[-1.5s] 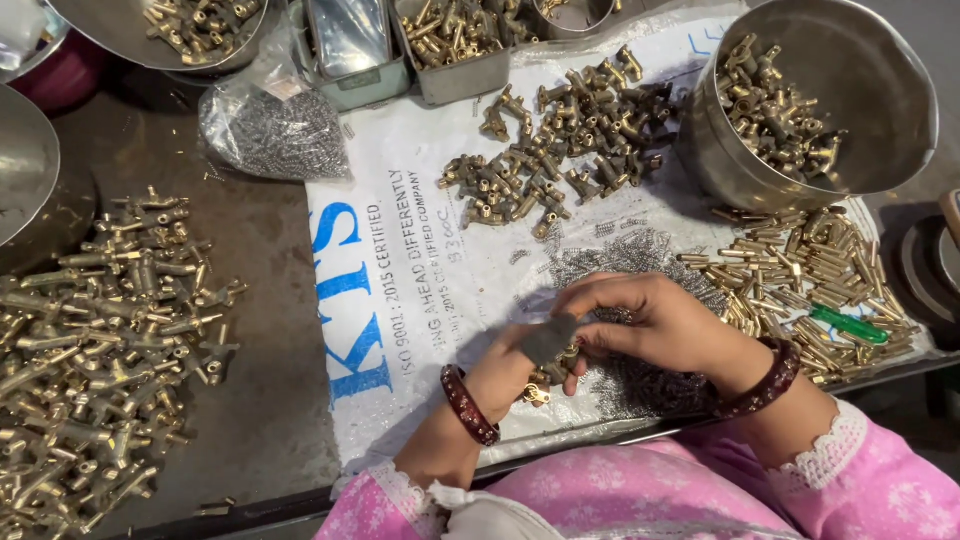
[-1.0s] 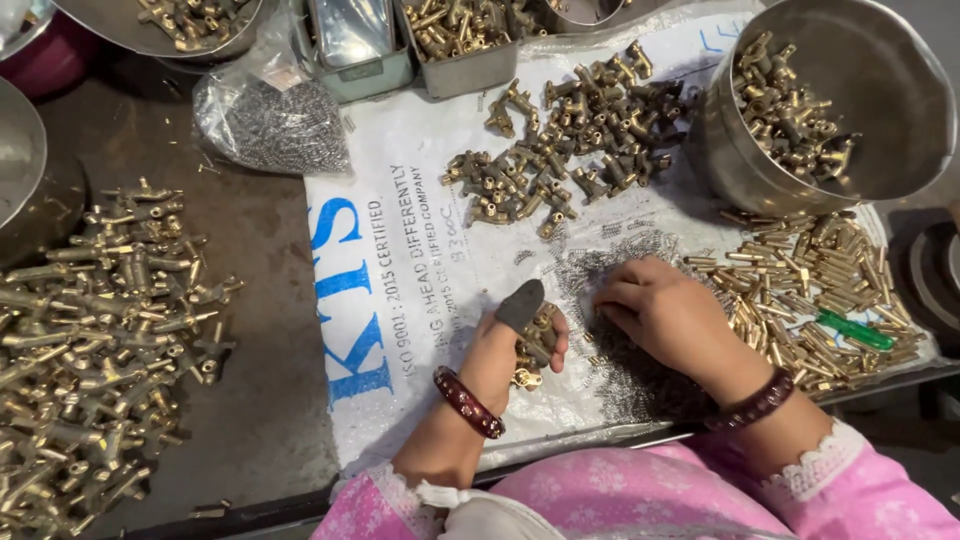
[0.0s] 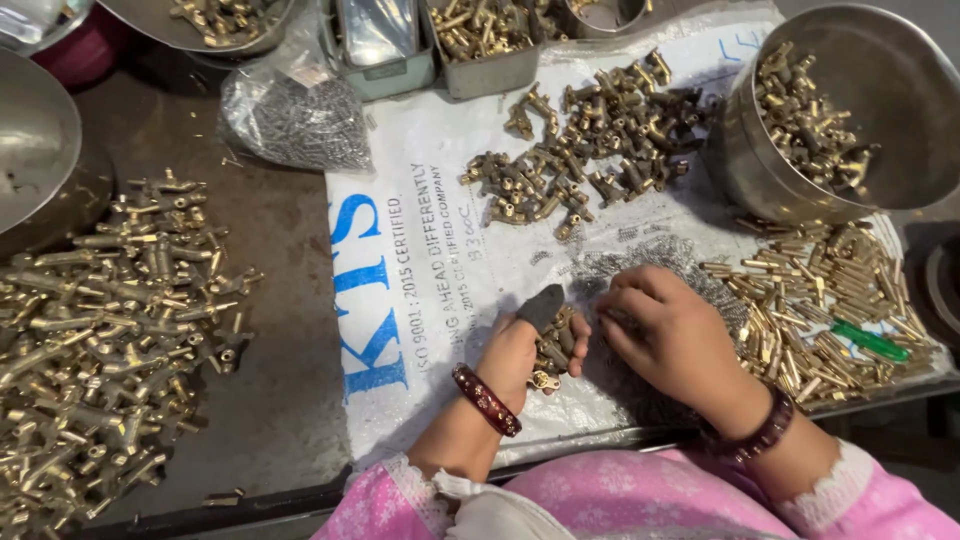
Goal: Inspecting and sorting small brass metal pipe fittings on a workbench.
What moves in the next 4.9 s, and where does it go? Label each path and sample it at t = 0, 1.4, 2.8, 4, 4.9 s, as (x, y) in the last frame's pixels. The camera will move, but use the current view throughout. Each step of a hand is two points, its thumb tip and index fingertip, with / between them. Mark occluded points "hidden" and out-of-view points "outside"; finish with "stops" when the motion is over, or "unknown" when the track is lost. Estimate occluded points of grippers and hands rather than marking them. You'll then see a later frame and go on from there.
handful of brass fittings: (552, 349) (566, 365) (549, 298) (568, 301) (566, 303)
left hand: (552, 288)/(580, 330) (591, 330)/(603, 342) (549, 291)/(567, 271) (564, 324)/(578, 293) (571, 320)/(595, 286)
right hand: (607, 319)/(607, 301) (618, 339)/(621, 328) (570, 213)/(573, 202) (596, 235)/(589, 224) (703, 240)/(697, 223)

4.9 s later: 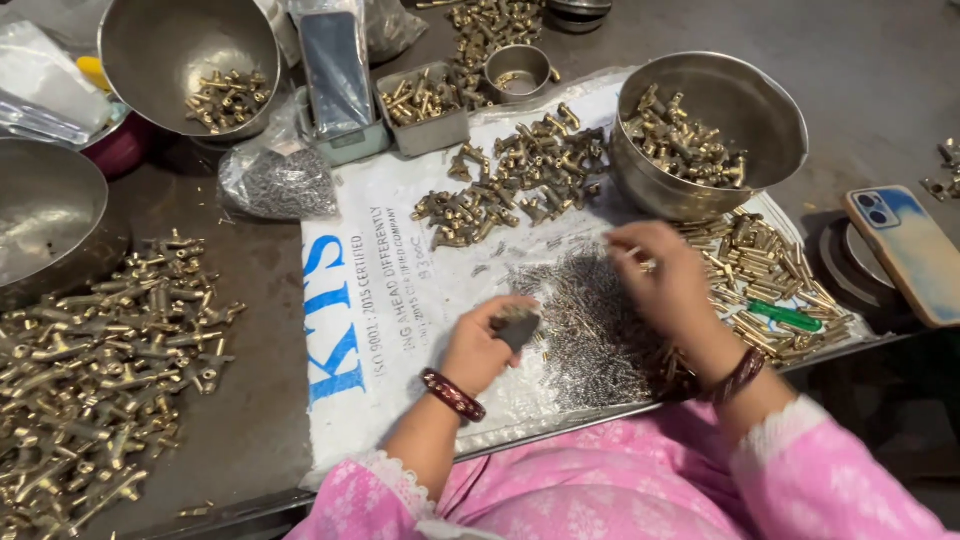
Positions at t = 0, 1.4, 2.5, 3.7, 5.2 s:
handful of brass fittings: (513, 322) (523, 350) (502, 331) (515, 348) (496, 327)
left hand: (519, 337)/(536, 305) (538, 331)/(552, 334) (494, 289)/(513, 324) (507, 325)/(523, 330) (514, 341)/(517, 318)
right hand: (615, 253)/(609, 240) (552, 324)/(544, 303) (524, 322)/(521, 308) (527, 336)/(526, 323) (570, 249)/(566, 240)

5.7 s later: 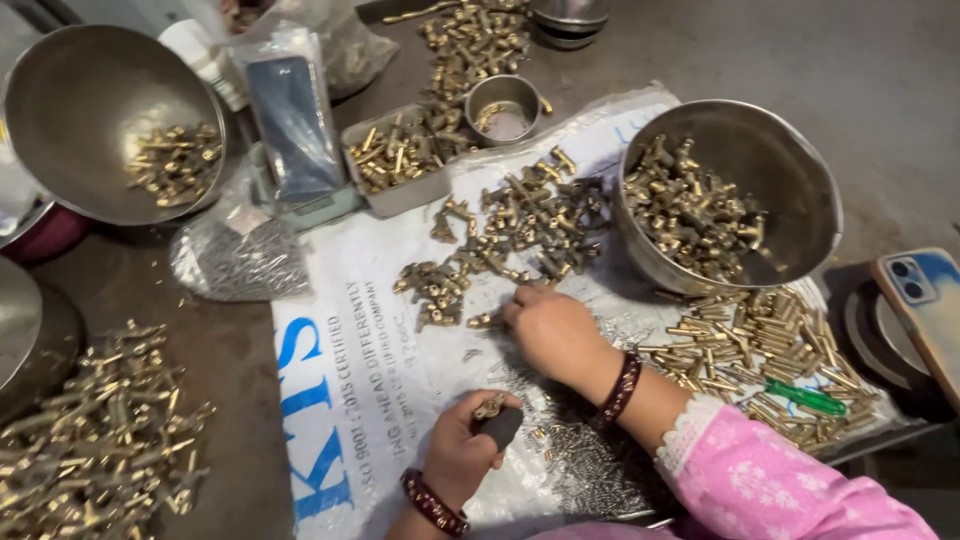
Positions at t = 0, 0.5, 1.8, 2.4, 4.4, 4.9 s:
handful of brass fittings: (489, 411) (535, 431) (516, 415) (516, 418) (471, 388) (514, 377)
left hand: (500, 430)/(515, 404) (541, 446)/(556, 417) (526, 438)/(541, 405) (524, 441)/(542, 407) (486, 394)/(500, 373) (526, 401)/(550, 371)
right hand: (523, 325)/(518, 317) (569, 444)/(556, 432) (595, 359)/(592, 340) (590, 386)/(576, 364) unknown

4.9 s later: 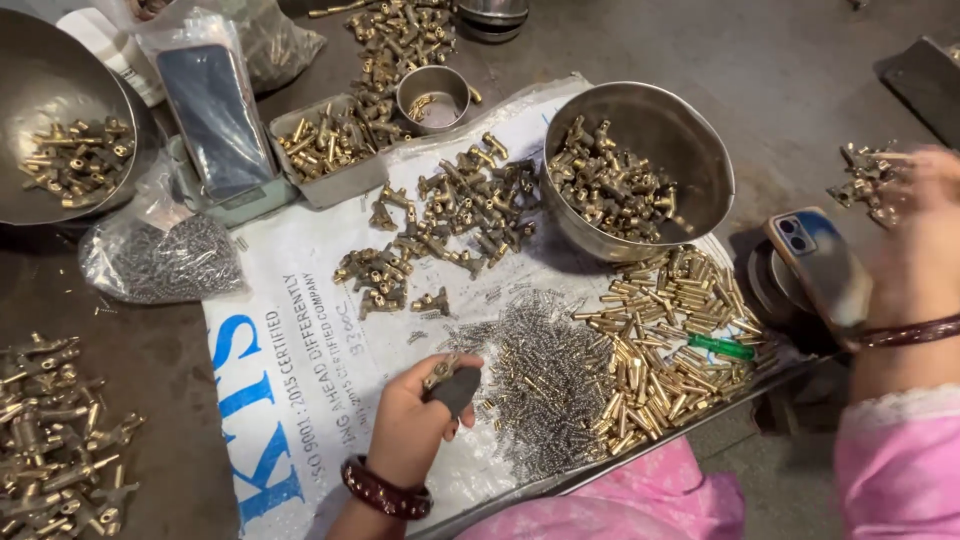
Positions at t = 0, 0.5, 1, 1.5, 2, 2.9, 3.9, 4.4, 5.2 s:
handful of brass fittings: (442, 375) (476, 390) (483, 455) (446, 416) (423, 409) (441, 427) (454, 416) (472, 421) (421, 419)
left hand: (456, 397)/(479, 365) (482, 406)/(490, 369) (505, 424)/(513, 435) (437, 363)/(469, 394) (396, 353)/(438, 383) (421, 377)/(457, 402) (422, 354)/(469, 389) (463, 391)/(489, 394) (421, 396)/(433, 374)
right hand: (926, 166)/(919, 155) (521, 363)/(508, 346) (509, 427)/(496, 400) unknown

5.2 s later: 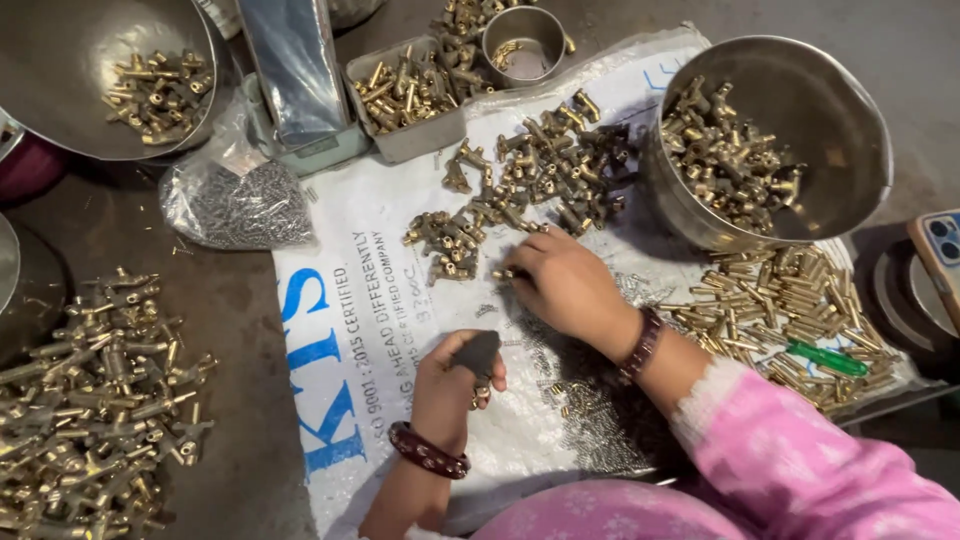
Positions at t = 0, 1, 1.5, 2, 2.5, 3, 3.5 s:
handful of brass fittings: (478, 382) (464, 350) (497, 366) (545, 386) (570, 403) (558, 377) (547, 382)
left hand: (479, 360)/(493, 339) (480, 356)/(490, 329) (515, 352)/(529, 339) (577, 404)/(584, 388) (593, 420)/(605, 402) (589, 383)/(593, 369) (580, 385)/(586, 378)
right hand: (515, 290)/(504, 269) (628, 300)/(609, 272) (557, 277)/(552, 264) (576, 383)/(583, 369) (610, 394)/(617, 385) (703, 294)/(701, 278) (719, 293)/(700, 279)

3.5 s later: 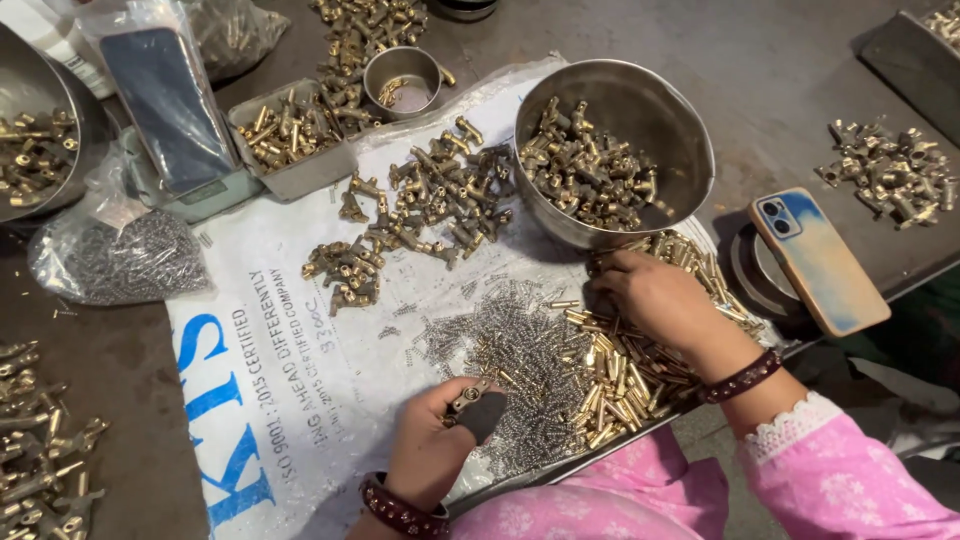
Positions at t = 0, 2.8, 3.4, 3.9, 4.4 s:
handful of brass fittings: (463, 405) (470, 398) (480, 401) (456, 426) (428, 410)
left hand: (495, 404)/(502, 395) (485, 414)/(498, 385) (499, 411)/(503, 384) (470, 393)/(486, 406) (421, 365)/(449, 379)
right hand: (618, 295)/(602, 283) (855, 87)/(852, 82) (514, 375)/(508, 359) (547, 328)/(541, 311) (526, 353)/(522, 341)

